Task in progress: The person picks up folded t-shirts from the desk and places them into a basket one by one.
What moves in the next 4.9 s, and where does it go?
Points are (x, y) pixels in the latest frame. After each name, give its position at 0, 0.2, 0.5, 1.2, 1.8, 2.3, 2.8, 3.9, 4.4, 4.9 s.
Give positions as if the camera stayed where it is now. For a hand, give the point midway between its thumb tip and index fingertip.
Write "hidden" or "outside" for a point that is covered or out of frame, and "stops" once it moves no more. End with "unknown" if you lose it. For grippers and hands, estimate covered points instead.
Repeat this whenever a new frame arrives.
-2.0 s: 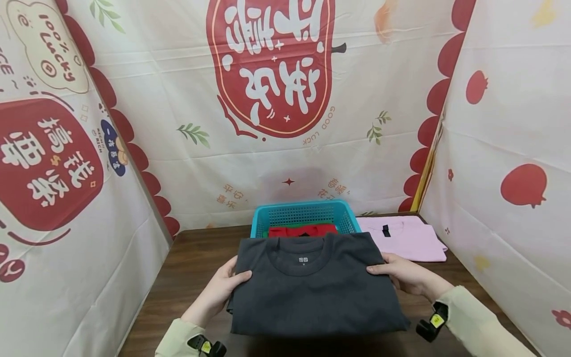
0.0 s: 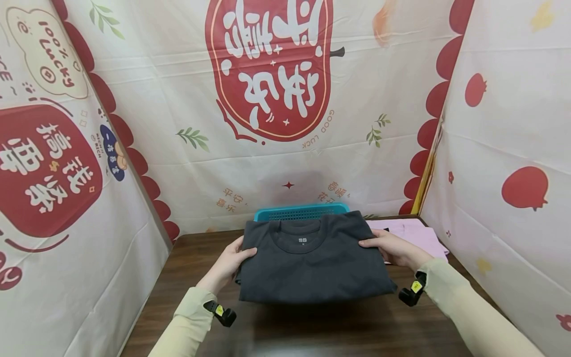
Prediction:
folded dark gray t-shirt: (312, 259) (311, 256) (311, 252) (310, 247) (309, 241) (307, 238) (308, 237) (308, 232) stops
left hand: (265, 241) (266, 239) (267, 236) (267, 230) (268, 225) (268, 223) (269, 222) (271, 217) (272, 213) (272, 212)
right hand: (366, 239) (365, 237) (364, 233) (362, 229) (361, 225) (360, 220) (359, 215) (360, 211) (358, 208) (356, 206)

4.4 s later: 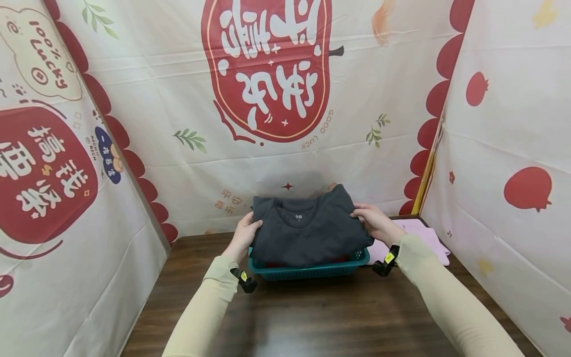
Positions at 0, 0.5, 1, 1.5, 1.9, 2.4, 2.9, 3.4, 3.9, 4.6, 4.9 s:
folded dark gray t-shirt: (307, 231) (307, 229) (307, 229) (307, 233) (307, 235) (306, 237) (306, 239) stops
left hand: (271, 215) (271, 214) (276, 216) (277, 219) (278, 220) (277, 224) (276, 228) (276, 231) stops
right hand: (358, 209) (357, 207) (354, 208) (352, 212) (352, 214) (351, 216) (352, 220) (351, 221) (352, 222) stops

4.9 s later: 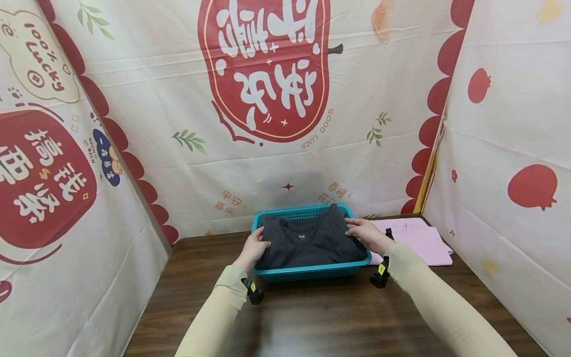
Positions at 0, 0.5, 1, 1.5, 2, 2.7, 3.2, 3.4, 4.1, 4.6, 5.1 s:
left hand: (276, 234) (276, 235) (275, 236) (273, 232) (274, 231) (287, 226) (282, 231) (282, 232) (313, 230) (384, 261) (406, 280)
right hand: (354, 226) (357, 227) (359, 226) (362, 226) (366, 223) (352, 218) unknown

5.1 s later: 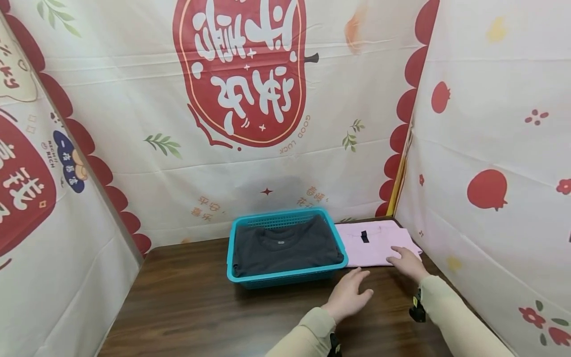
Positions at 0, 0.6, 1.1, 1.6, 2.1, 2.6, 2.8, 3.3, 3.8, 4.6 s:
folded pink t-shirt: (377, 244) (377, 244) (377, 244) (377, 244) (378, 242) (379, 249) (380, 252) (382, 259) (386, 270) (391, 281)
left hand: (381, 280) (372, 280) (368, 279) (367, 279) (365, 280) (366, 293) (366, 296) (367, 304) (368, 320) (372, 331)
right hand: (398, 253) (397, 260) (397, 265) (398, 267) (400, 270) (403, 277) (404, 280) (407, 286) (412, 296) (417, 308)

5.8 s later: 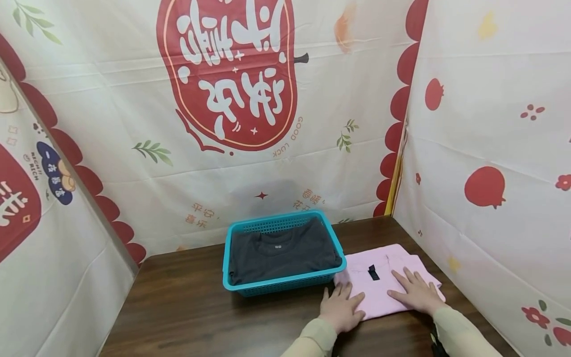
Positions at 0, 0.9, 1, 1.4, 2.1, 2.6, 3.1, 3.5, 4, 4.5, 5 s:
folded pink t-shirt: (386, 280) (392, 300) (393, 302) (393, 309) (382, 316) (362, 318) (345, 322) (331, 324) (314, 329) (297, 333) (292, 333)
left hand: (376, 304) (383, 332) (381, 337) (378, 347) (369, 350) (352, 350) (333, 352) (318, 354) outside outside outside
right hand: (400, 283) (409, 302) (410, 304) (413, 312) (401, 318) (389, 324) (373, 328) (360, 331) (344, 338) (328, 344) (324, 345)

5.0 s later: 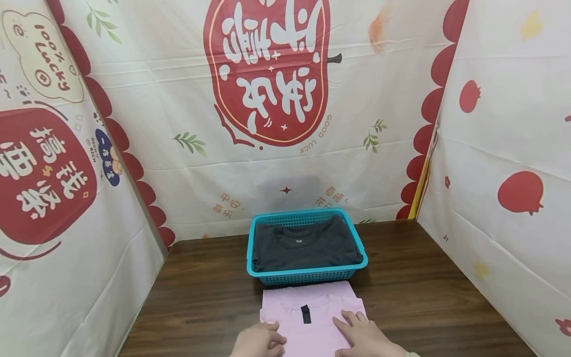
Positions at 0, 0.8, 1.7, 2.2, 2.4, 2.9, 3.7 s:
left hand: (295, 348) (261, 308) (272, 317) (275, 313) (277, 314) (280, 312) (281, 315)
right hand: (343, 338) (370, 306) (366, 312) (365, 308) (364, 309) (362, 311) (357, 309)

